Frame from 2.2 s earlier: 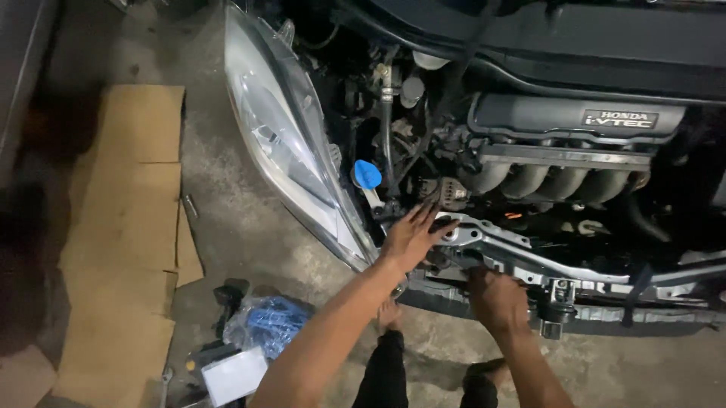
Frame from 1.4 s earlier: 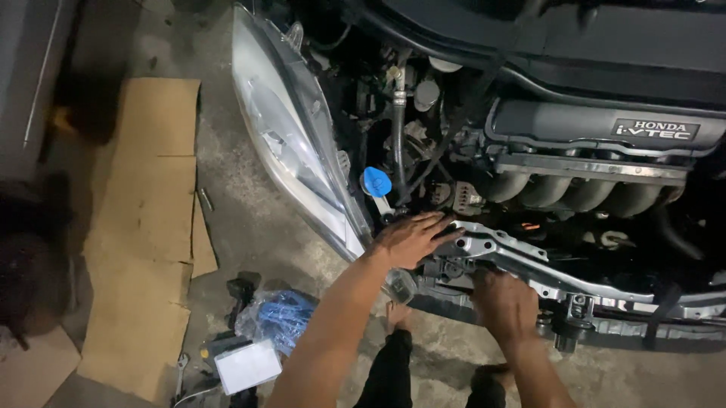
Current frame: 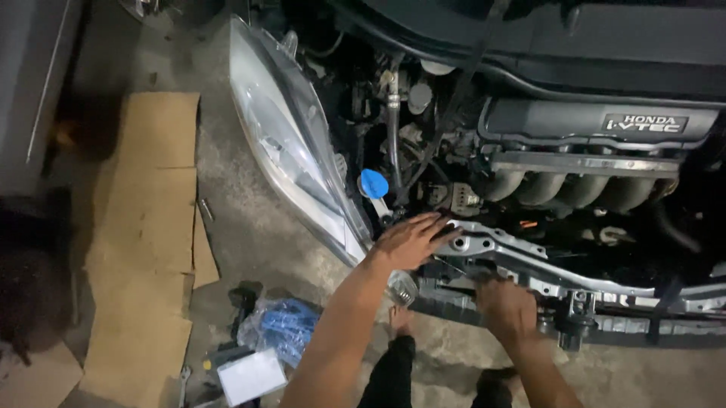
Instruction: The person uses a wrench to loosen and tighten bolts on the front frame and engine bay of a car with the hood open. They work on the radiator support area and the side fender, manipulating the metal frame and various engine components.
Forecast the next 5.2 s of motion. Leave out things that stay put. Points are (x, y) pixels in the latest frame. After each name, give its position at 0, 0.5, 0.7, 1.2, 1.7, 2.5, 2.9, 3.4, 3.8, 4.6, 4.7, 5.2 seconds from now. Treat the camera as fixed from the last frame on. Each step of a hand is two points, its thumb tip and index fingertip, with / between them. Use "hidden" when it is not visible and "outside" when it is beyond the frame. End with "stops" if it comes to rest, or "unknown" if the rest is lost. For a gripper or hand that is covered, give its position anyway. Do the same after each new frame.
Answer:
slim metal wrench: (463, 273) (463, 272) (464, 270) (463, 268) (463, 269) (461, 272) (461, 275) (456, 280) (450, 269) (451, 265) (449, 276) (454, 274)
left hand: (437, 251)/(459, 229) (436, 251)/(458, 229) (434, 253)/(457, 229) (435, 253)/(458, 228) (432, 250)/(457, 230) (438, 253)/(458, 229) (435, 252)/(457, 228) (423, 270)/(456, 229) (424, 256)/(443, 227) (427, 248)/(446, 226) stops
right hand: (486, 290)/(489, 299) (484, 283)/(484, 284) (483, 289)/(486, 301) (481, 283)/(487, 289) (479, 283)/(483, 292) (473, 289)/(483, 295) (472, 286)/(484, 293) (466, 287)/(472, 304) (461, 288)/(479, 295) (480, 288)/(484, 287) (466, 290)/(471, 293) (460, 280)/(474, 289)

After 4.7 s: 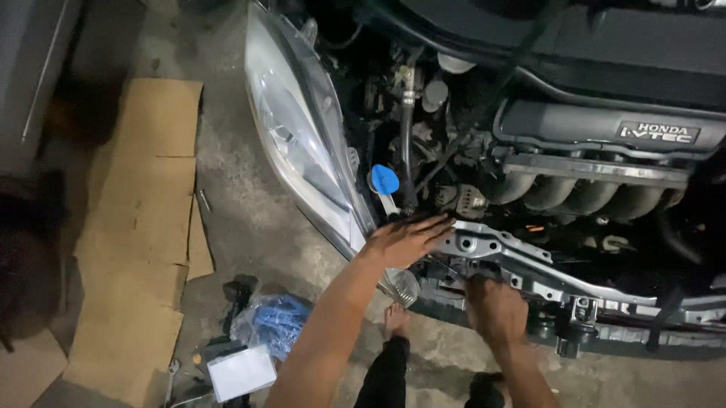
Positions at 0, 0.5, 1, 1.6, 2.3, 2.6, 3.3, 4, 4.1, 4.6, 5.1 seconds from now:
slim metal wrench: (458, 272) (464, 270) (462, 265) (463, 268) (461, 289) (450, 274) (455, 235) (446, 254) (440, 255) (458, 250) (455, 242)
left hand: (437, 243)/(458, 223) (434, 243)/(458, 226) (437, 244)/(458, 224) (432, 242)/(458, 226) (444, 269)/(447, 241) (397, 278)/(386, 256) (427, 246)/(428, 213) (419, 250)/(430, 220) (419, 258)/(427, 219) (427, 269)/(447, 228) (437, 263)/(446, 232)
right hand: (476, 287)/(480, 291) (470, 276)/(483, 287) (478, 278)/(488, 284) (480, 281)/(485, 290) (477, 312)/(476, 314) (466, 297)/(461, 300) (462, 263)/(472, 264) (448, 274)/(449, 270) (439, 268)/(438, 267) (457, 271)/(468, 284) (448, 267)/(462, 268)

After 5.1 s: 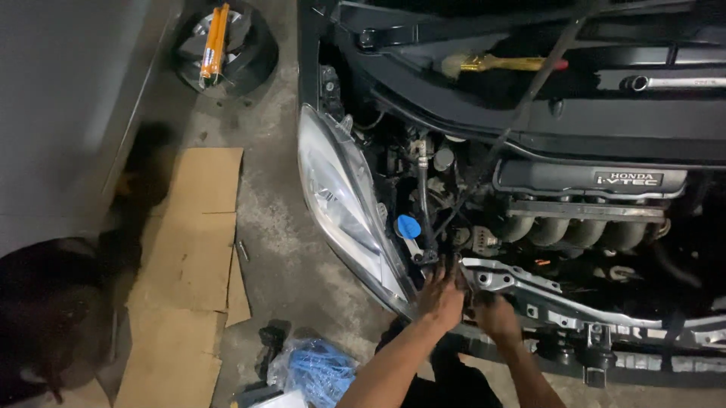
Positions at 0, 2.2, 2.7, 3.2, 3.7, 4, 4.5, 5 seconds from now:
slim metal wrench: (471, 284) (413, 274) (342, 107) (347, 118) (346, 124) (339, 120) (352, 119) (345, 119)
left hand: (456, 302)/(461, 275) (328, 188)/(319, 170) (300, 75)/(278, 74) (312, 78)/(280, 74) stops
right hand: (467, 308)/(481, 309) (413, 271)/(421, 290) (349, 125)/(359, 142) (346, 132)/(363, 149) (345, 132)/(355, 149) (338, 127)/(356, 145) (347, 132)/(365, 144) (334, 127)/(350, 147)

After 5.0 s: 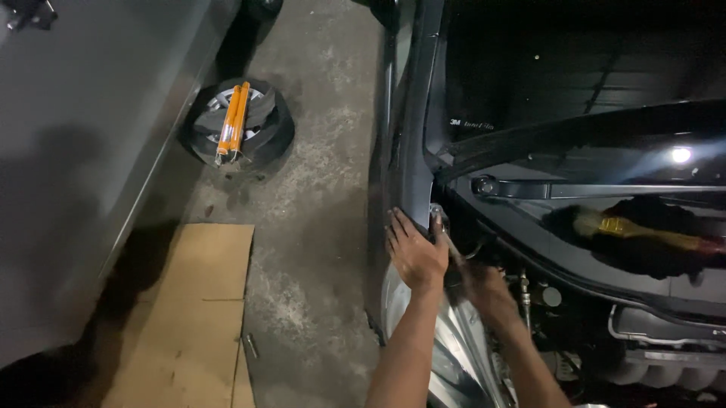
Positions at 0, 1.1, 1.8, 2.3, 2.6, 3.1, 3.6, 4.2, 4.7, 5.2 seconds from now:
slim metal wrench: (456, 254) (449, 254) (451, 237) (447, 234) (448, 235) (445, 243) (447, 237) (446, 234) (443, 236) (437, 235)
left hand: (438, 218)/(395, 211) (437, 220)/(393, 212) (437, 201)/(392, 193) (436, 198)/(394, 191) (435, 198)/(392, 191) (438, 199)/(394, 191) (437, 199)/(394, 191) (438, 199)/(394, 190) (437, 200)/(395, 192) (435, 205)/(396, 193)
right hand: (450, 266)/(456, 281) (450, 264)/(454, 283) (459, 247)/(465, 263) (460, 253)/(464, 271) (457, 251)/(468, 267) (455, 246)/(457, 271) (457, 250)/(455, 267) (459, 257)/(462, 269) (451, 250)/(455, 268) (446, 259)/(447, 266)

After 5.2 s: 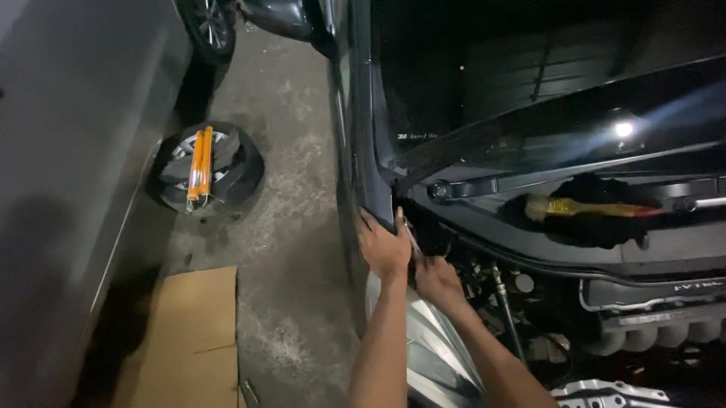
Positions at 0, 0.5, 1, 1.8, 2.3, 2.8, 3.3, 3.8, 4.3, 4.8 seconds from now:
slim metal wrench: (414, 246) (430, 258) outside outside outside outside stops
left hand: (401, 218)/(363, 213) (402, 211)/(363, 213) (421, 263)/(389, 249) outside unknown
right hand: (423, 267)/(425, 274) (444, 275)/(437, 284) outside outside outside outside outside outside outside outside

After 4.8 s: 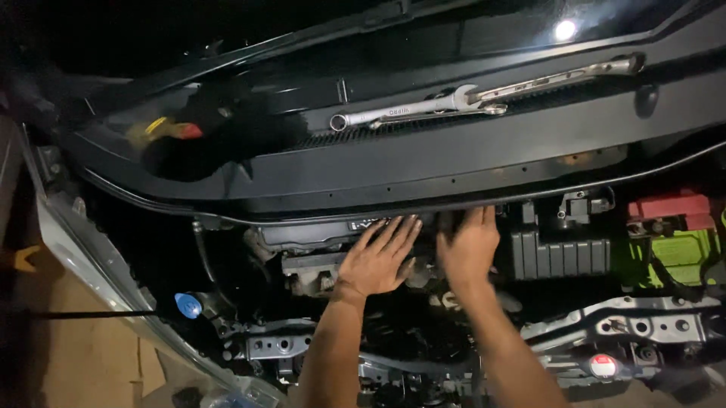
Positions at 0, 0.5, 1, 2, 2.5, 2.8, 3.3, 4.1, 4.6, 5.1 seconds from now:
right hand: (446, 228)/(481, 187) (471, 223)/(475, 218) (470, 217)/(481, 219) (443, 281)/(449, 264) (449, 257)/(455, 267) (450, 260)/(452, 265) (447, 277)/(450, 270) (461, 284)/(462, 281) (435, 281)/(440, 276) (462, 264)/(470, 268)

